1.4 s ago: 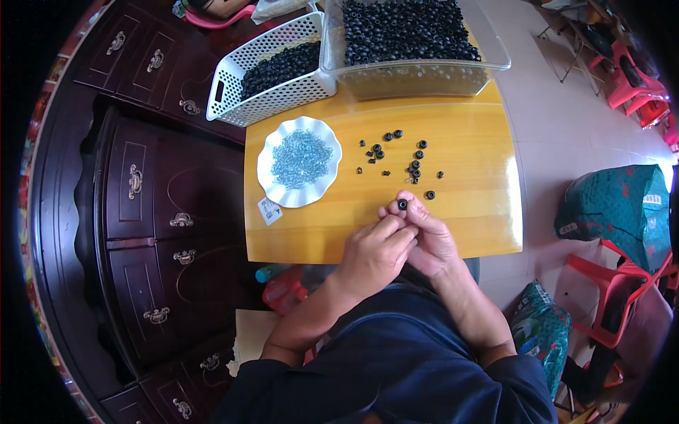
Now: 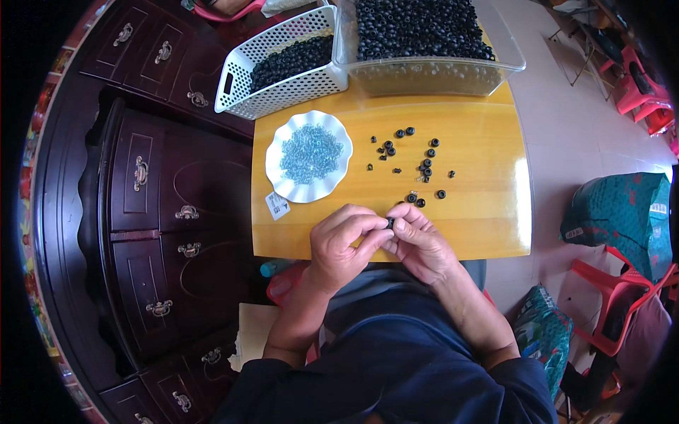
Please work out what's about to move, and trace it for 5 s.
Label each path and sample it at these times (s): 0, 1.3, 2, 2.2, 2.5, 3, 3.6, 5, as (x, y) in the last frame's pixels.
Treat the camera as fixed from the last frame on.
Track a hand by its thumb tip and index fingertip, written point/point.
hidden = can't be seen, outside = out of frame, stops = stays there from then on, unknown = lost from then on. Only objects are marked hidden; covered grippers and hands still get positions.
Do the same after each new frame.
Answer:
round black plastic cap: (389, 223) (390, 243) (372, 220) (375, 205) hidden hidden hidden hidden
round black plastic cap: (440, 194) (440, 194) (440, 194) (440, 194) (440, 194) (440, 194) (452, 196) (442, 214)
left hand: (386, 229)/(380, 223) (398, 256)/(394, 243) (383, 232)/(375, 215) (382, 219)/(379, 202) (305, 118)/(308, 106) (384, 186)/(389, 175) (416, 199)/(419, 190) (433, 221)/(433, 214)
right hand: (400, 224)/(393, 214) (399, 243)/(399, 231) (408, 214)/(409, 211) (414, 215)/(417, 213) (442, 214)/(446, 210) (450, 205)/(451, 189) (449, 203)/(454, 198) (449, 217)/(443, 209)

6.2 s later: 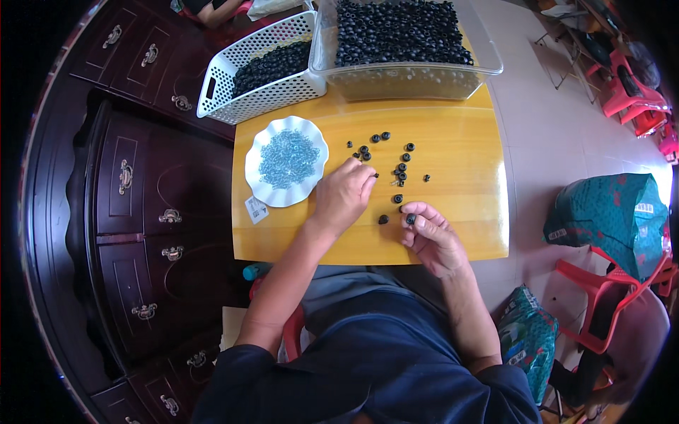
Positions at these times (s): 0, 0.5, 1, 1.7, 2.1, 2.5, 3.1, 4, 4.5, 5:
round black plastic cap: (411, 219) (411, 212) (403, 217) (402, 227) (399, 231) (394, 239) (395, 231) (397, 230) (380, 228) (371, 227)
small black plastic insert: (376, 176) (387, 211) (396, 219) hidden hidden hidden hidden hidden hidden hidden
left hand: (374, 180)/(371, 175) (383, 213)/(381, 208) (393, 223)/(389, 218) (394, 232)/(401, 217) (393, 237)/(404, 223) (386, 244)/(396, 232) (389, 238)/(396, 223) (401, 239)/(401, 221) (383, 233)/(383, 220) (375, 238)/(376, 216)
right hand: (419, 218)/(408, 208) (420, 212)/(411, 204) (409, 219)/(403, 210) (407, 227)/(405, 220) (408, 228)/(411, 228) (402, 236)/(407, 235) (404, 228)/(405, 224) (405, 227)/(409, 225) (396, 225)/(400, 227) (389, 216)/(387, 211)

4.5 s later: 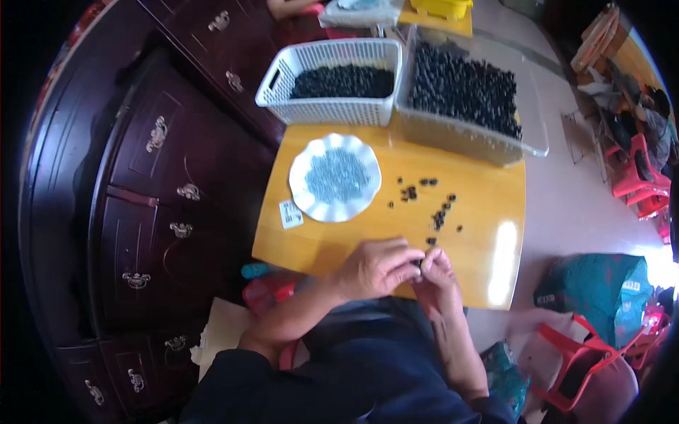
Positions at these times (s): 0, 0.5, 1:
left hand: (416, 267)/(420, 256) (412, 271)/(418, 252) (419, 282)/(425, 261)
right hand: (427, 262)/(429, 264) (428, 253)/(426, 249) (428, 262)/(425, 250)

